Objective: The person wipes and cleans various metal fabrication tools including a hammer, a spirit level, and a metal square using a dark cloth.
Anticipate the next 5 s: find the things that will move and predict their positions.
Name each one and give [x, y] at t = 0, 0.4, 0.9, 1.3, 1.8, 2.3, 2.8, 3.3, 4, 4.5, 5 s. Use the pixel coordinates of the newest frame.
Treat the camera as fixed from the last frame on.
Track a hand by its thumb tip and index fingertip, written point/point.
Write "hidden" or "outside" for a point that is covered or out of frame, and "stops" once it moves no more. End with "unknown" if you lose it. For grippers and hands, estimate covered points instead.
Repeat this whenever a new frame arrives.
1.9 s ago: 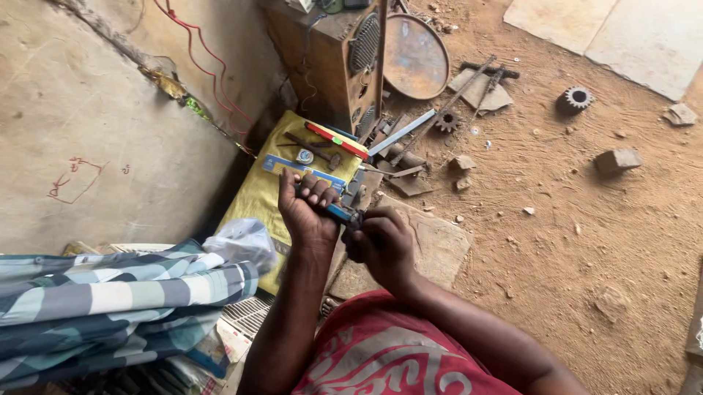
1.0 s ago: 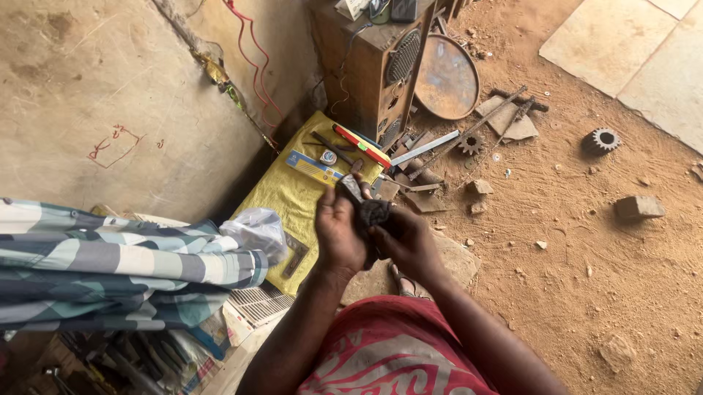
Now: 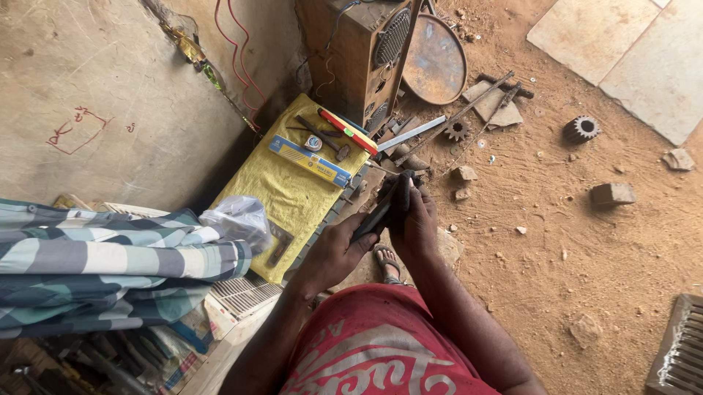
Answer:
dark wiping cloth: [400, 203] [416, 211] [379, 207] [308, 229] [302, 232] [315, 248] [336, 244] [393, 200] [446, 237] [434, 178] [331, 164]
blue-handled metal hand tool: [376, 215] [361, 231] [330, 237] [276, 249] outside outside hidden hidden hidden hidden hidden
metal hammer: [325, 139] [325, 139] [325, 139] [325, 139] [325, 139] [325, 139] [325, 139] [325, 139] [322, 138] [321, 145] [356, 172]
left hand: [376, 237]/[372, 221] [353, 257]/[363, 239] [323, 265]/[323, 248] [284, 273]/[289, 262] outside outside [330, 280]/[327, 251] [387, 204]/[384, 207] [350, 146]/[345, 136] [318, 144]/[321, 142] [310, 158]/[318, 162]
right hand: [409, 185]/[396, 181] [470, 163]/[442, 159] [374, 174]/[372, 178] [298, 207]/[295, 199] [288, 219]/[284, 211] [306, 232]/[302, 223] [344, 252]/[337, 232] [403, 214]/[397, 191] [448, 230]/[445, 226] [436, 176]/[433, 164] [326, 174]/[321, 153]

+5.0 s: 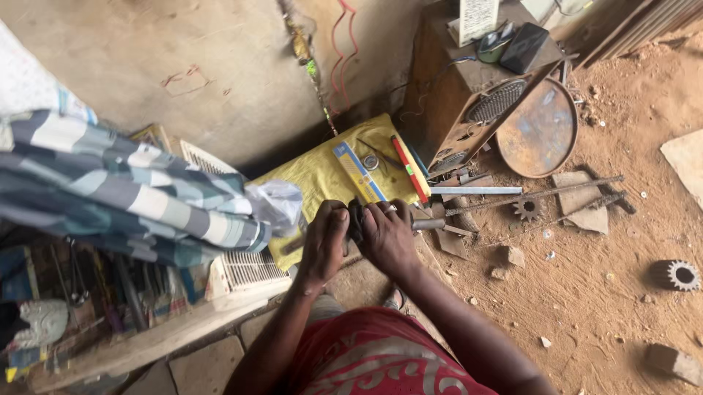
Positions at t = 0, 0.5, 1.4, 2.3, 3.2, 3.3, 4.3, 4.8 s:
dark wiping cloth: [360, 219] [359, 246] [406, 236] [295, 309] [298, 309] [301, 300] [341, 308] [307, 322]
metal hammer: [390, 225] [301, 264] [296, 260] [254, 277] [250, 266] [248, 254] [231, 298] [229, 284]
left hand: [340, 210]/[348, 213] [219, 264]/[238, 264] [170, 294]/[204, 282] [175, 280]/[189, 275] [173, 271]/[201, 274] [241, 284]/[249, 294] [216, 337]/[233, 337] [177, 360]/[214, 353]
right hand: [352, 225]/[356, 206] [350, 236]/[357, 229] [396, 217]/[409, 222] [267, 328]/[265, 301] [294, 300]/[291, 292] [304, 283]/[306, 278] [366, 313]/[363, 297] [303, 295]/[298, 298]

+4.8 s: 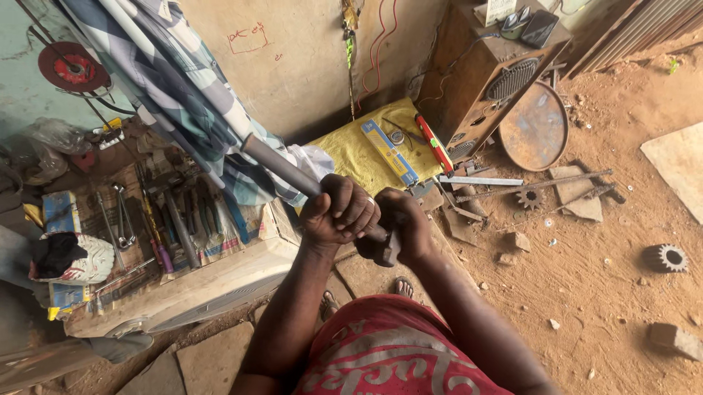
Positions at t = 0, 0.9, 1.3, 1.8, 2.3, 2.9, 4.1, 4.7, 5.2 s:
dark wiping cloth: [384, 228] [385, 211] [357, 201] [313, 208] [320, 244] [322, 238] [473, 199] [531, 272] [500, 143]
metal hammer: [313, 191] [343, 213] [319, 255] [242, 262] [190, 227] [181, 224] hidden hidden hidden
red spirit level: [434, 143] [434, 143] [434, 143] [434, 143] [434, 143] [434, 143] [434, 143] [446, 149] [507, 136]
left hand: [318, 198]/[331, 215] [348, 219]/[350, 208] [307, 305]/[280, 268] [254, 286]/[251, 285] [210, 232]/[200, 226] [210, 231]/[192, 227] [374, 209]/[374, 207] [470, 170]/[467, 176] [470, 149]/[486, 168]
right hand: [385, 200]/[375, 209] [384, 188]/[370, 196] [352, 182]/[349, 193] [306, 186]/[314, 190] [315, 245]/[320, 239] [320, 236]/[326, 230] [489, 192]/[489, 189] [540, 256]/[531, 262] [504, 161]/[498, 146]

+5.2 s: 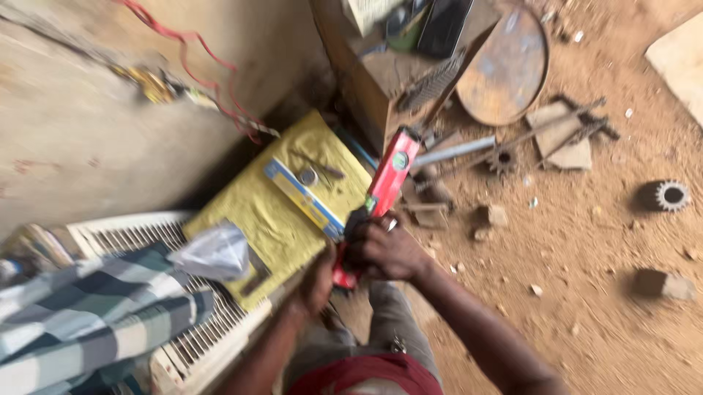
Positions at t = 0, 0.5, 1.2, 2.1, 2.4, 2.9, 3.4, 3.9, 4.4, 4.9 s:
dark wiping cloth: [358, 233] [376, 222] [548, 329] [512, 305] [568, 315] [597, 382] [491, 377] [558, 350] [599, 380] [592, 260]
red spirit level: [373, 205] [351, 295] [386, 267] [429, 233] [453, 267] [466, 284] [456, 287] [449, 341] [451, 373] [460, 339]
left hand: [327, 239]/[362, 246] [300, 331]/[340, 340] [361, 249]/[373, 250] [398, 216]/[403, 218] [395, 226]/[401, 228] [385, 242]/[392, 244] [411, 306]/[430, 305] [411, 354]/[434, 370] [406, 358]/[427, 374] [427, 355]/[434, 367]
right hand: [368, 258]/[355, 242] [477, 226]/[446, 217] [521, 347]/[531, 289] [516, 313]/[482, 278] [682, 358]/[606, 302] outside/[619, 363] [470, 383]/[519, 343] [454, 372]/[505, 377] outside/[645, 388] [588, 283]/[600, 246]

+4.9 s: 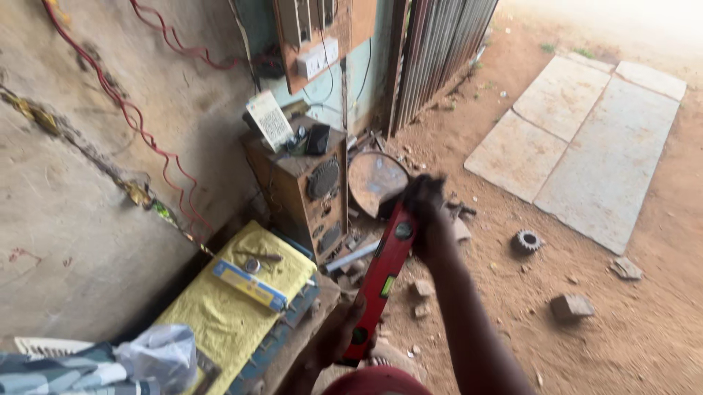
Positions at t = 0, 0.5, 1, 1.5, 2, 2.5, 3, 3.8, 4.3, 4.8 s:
dark wiping cloth: [417, 194] [414, 205] [434, 199] [394, 199] [340, 285] [337, 286] [326, 279] [398, 261] [330, 305] [281, 282]
red spirit level: [380, 282] [373, 291] [372, 274] [358, 266] [315, 246] [331, 255] [307, 232] [268, 251] [266, 256] [291, 277]
left hand: [359, 296]/[378, 322] [347, 298]/[369, 324] [385, 281]/[368, 278] [344, 255]/[363, 268] [306, 230]/[334, 249] [313, 248]/[329, 246] [290, 227]/[337, 227] [228, 259]/[280, 240] [264, 255]/[256, 222] [258, 275]/[288, 231]
right hand: [420, 205]/[419, 188] [419, 206]/[410, 191] [442, 193]/[427, 188] [382, 223]/[364, 225] [355, 298]/[340, 274] [356, 298]/[345, 264] [346, 304]/[329, 297] [375, 290]/[370, 291] [344, 330]/[329, 302] [293, 291]/[270, 265]

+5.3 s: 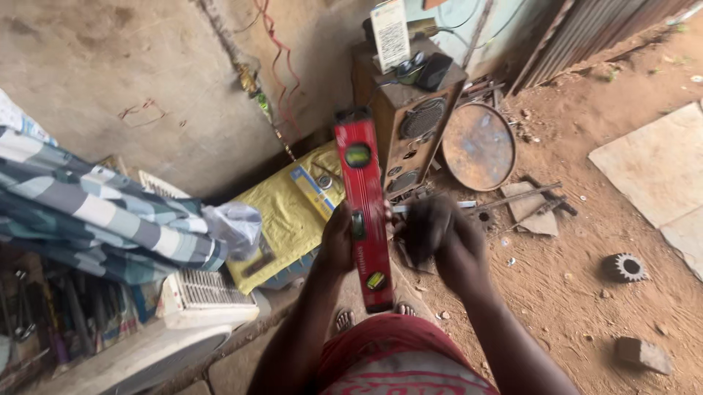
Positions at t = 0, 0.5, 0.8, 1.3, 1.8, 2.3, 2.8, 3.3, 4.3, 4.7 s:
dark wiping cloth: [425, 227] [372, 162] [341, 217] [374, 313] [347, 286] [323, 342] [149, 390] outside outside outside
red spirit level: [366, 214] [362, 236] [341, 206] [283, 179] [250, 204] [234, 275] [98, 379] outside outside [70, 349]
left hand: [331, 204]/[373, 176] [351, 203]/[361, 182] [322, 178]/[333, 162] [253, 162]/[273, 139] [210, 196]/[225, 178] [196, 276]/[216, 253] [64, 385]/[65, 357] outside outside outside
right hand: [436, 231]/[415, 217] [374, 171]/[366, 150] [344, 233]/[333, 214] [381, 331]/[366, 319] [363, 301]/[351, 299] [316, 323]/[318, 310] [136, 388]/[129, 380] outside outside outside/[117, 394]

